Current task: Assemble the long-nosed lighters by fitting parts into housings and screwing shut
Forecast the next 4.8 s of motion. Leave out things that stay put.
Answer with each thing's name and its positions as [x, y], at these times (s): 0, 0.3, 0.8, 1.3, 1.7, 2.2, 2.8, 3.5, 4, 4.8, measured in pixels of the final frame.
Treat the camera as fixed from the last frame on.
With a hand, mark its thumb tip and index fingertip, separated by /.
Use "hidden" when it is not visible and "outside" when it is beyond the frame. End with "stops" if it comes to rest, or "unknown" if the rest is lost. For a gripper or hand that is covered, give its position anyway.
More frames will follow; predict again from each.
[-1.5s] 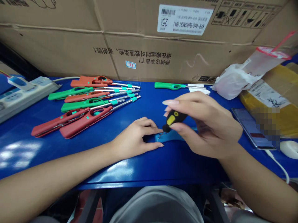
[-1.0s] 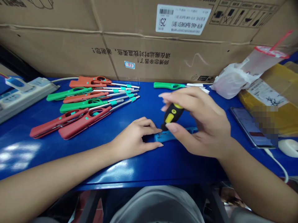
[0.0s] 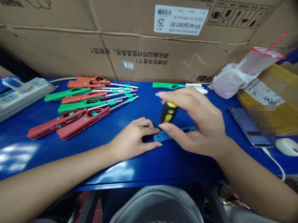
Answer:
black and yellow screwdriver: [168, 114] [167, 117] [170, 117] [174, 116] [174, 116] [170, 116] [169, 118] [170, 115] [168, 120] [167, 114]
right hand: [165, 125]/[156, 99] [164, 125]/[157, 105] [169, 123]/[156, 104] [169, 122]/[163, 105] [170, 122]/[160, 106] [170, 122]/[156, 101] [169, 126]/[155, 107] [170, 124]/[156, 103] [168, 125]/[153, 109] [168, 121]/[156, 103]

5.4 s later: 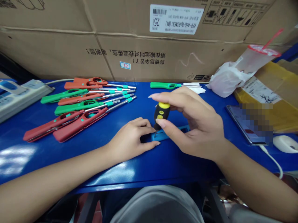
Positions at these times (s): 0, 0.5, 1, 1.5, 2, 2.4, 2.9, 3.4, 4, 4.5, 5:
black and yellow screwdriver: [161, 115] [162, 120] [162, 119] [159, 119] [160, 118] [170, 95] [164, 106] stops
blue long-nosed lighter: [166, 135] [164, 136] [163, 138] [165, 135] [164, 133] [158, 126] [156, 123] [153, 117] [149, 117] [148, 116] [151, 110]
left hand: [159, 142]/[158, 135] [159, 141]/[158, 135] [157, 141]/[157, 136] [157, 139]/[158, 132] [157, 138]/[158, 131] [141, 134]/[146, 123] [145, 128]/[147, 121] [141, 121]/[146, 116] [145, 121]/[135, 132] [145, 117]/[135, 130] [145, 121]/[145, 107]
right hand: [164, 120]/[153, 103] [158, 128]/[147, 112] [153, 130]/[151, 113] [159, 128]/[144, 108] [163, 121]/[152, 104] [181, 93]/[189, 83] [181, 106]/[181, 105] [180, 116]/[177, 116] [168, 119]/[166, 120] [164, 119]/[164, 120] [169, 112]/[166, 111]

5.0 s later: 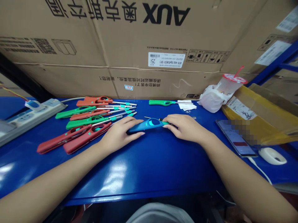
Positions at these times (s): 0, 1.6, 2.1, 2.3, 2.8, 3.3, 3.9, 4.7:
black and yellow screwdriver: [158, 119] [158, 119] [158, 119] [158, 119] [158, 119] [171, 115] stops
blue long-nosed lighter: [149, 125] [163, 101] [163, 98] stops
red lighter housing body: [87, 138] hidden hidden hidden [94, 132] [123, 142] [154, 154] [154, 147]
red lighter housing cover: hidden hidden hidden hidden hidden hidden [157, 135] [152, 126]
lighter fuel tank with wires and metal nozzle: hidden hidden hidden hidden hidden hidden [181, 155] [166, 142]
right hand: [164, 126]/[162, 125] [182, 104]/[184, 98] unknown

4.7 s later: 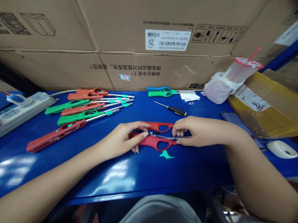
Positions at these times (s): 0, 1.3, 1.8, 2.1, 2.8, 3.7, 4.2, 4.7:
red lighter housing body: [154, 142] [144, 127] [158, 157] [160, 152] stops
teal plastic trigger: [166, 155] [163, 156] [172, 131] [169, 123] hidden [170, 125] stops
left hand: [148, 135]/[151, 129] [137, 128]/[136, 131] [144, 161]/[147, 166] [150, 160]/[150, 159] [148, 139]/[149, 136] [150, 142]/[152, 136] [147, 134]/[149, 131] [145, 130]/[139, 139]
right hand: [179, 142]/[178, 140] [171, 160]/[181, 166] [180, 136]/[187, 136] [170, 127]/[175, 128] [160, 132]/[161, 134] [176, 133]/[175, 136] [185, 141]/[185, 143] [187, 140]/[190, 142]

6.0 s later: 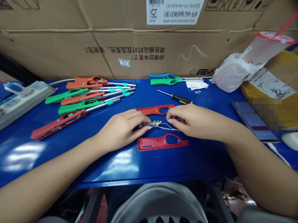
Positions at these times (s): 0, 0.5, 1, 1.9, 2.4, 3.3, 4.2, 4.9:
red lighter housing body: [162, 143] [162, 143] [164, 142] [159, 132] [160, 134] stops
lighter fuel tank with wires and metal nozzle: [165, 126] [169, 134] [169, 130] [167, 131] [169, 136] [167, 139] stops
left hand: [150, 128]/[151, 124] [152, 141]/[158, 136] [153, 147]/[157, 134] [153, 138]/[152, 134] [154, 148]/[151, 140] [153, 134]/[157, 133] [153, 133]/[158, 132] [156, 133]/[159, 132]
right hand: [171, 121]/[172, 126] [191, 135]/[191, 136] [192, 131]/[194, 134] [180, 130]/[179, 130] [193, 134]/[194, 130] [192, 136]/[183, 136] [190, 137]/[183, 139] [174, 119]/[174, 117]

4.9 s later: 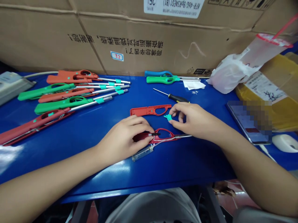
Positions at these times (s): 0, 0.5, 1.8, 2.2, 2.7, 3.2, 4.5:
lighter fuel tank with wires and metal nozzle: [162, 140] [159, 142] [157, 142] [157, 142] [157, 142] [155, 145] [158, 146]
teal plastic trigger: [169, 117] [161, 129] [160, 135] [160, 134] [160, 134] [160, 137] [163, 139]
left hand: [152, 136]/[156, 135] [152, 137]/[155, 137] [153, 136]/[156, 134] [153, 136]/[156, 136] [154, 136]/[158, 134] [155, 138]/[160, 136] [152, 138]/[161, 133]
right hand: [171, 121]/[171, 118] [165, 132]/[161, 127] [168, 133]/[170, 140] [167, 135]/[169, 140] [167, 137]/[171, 142] [163, 142]/[167, 142] [161, 140]/[168, 144]

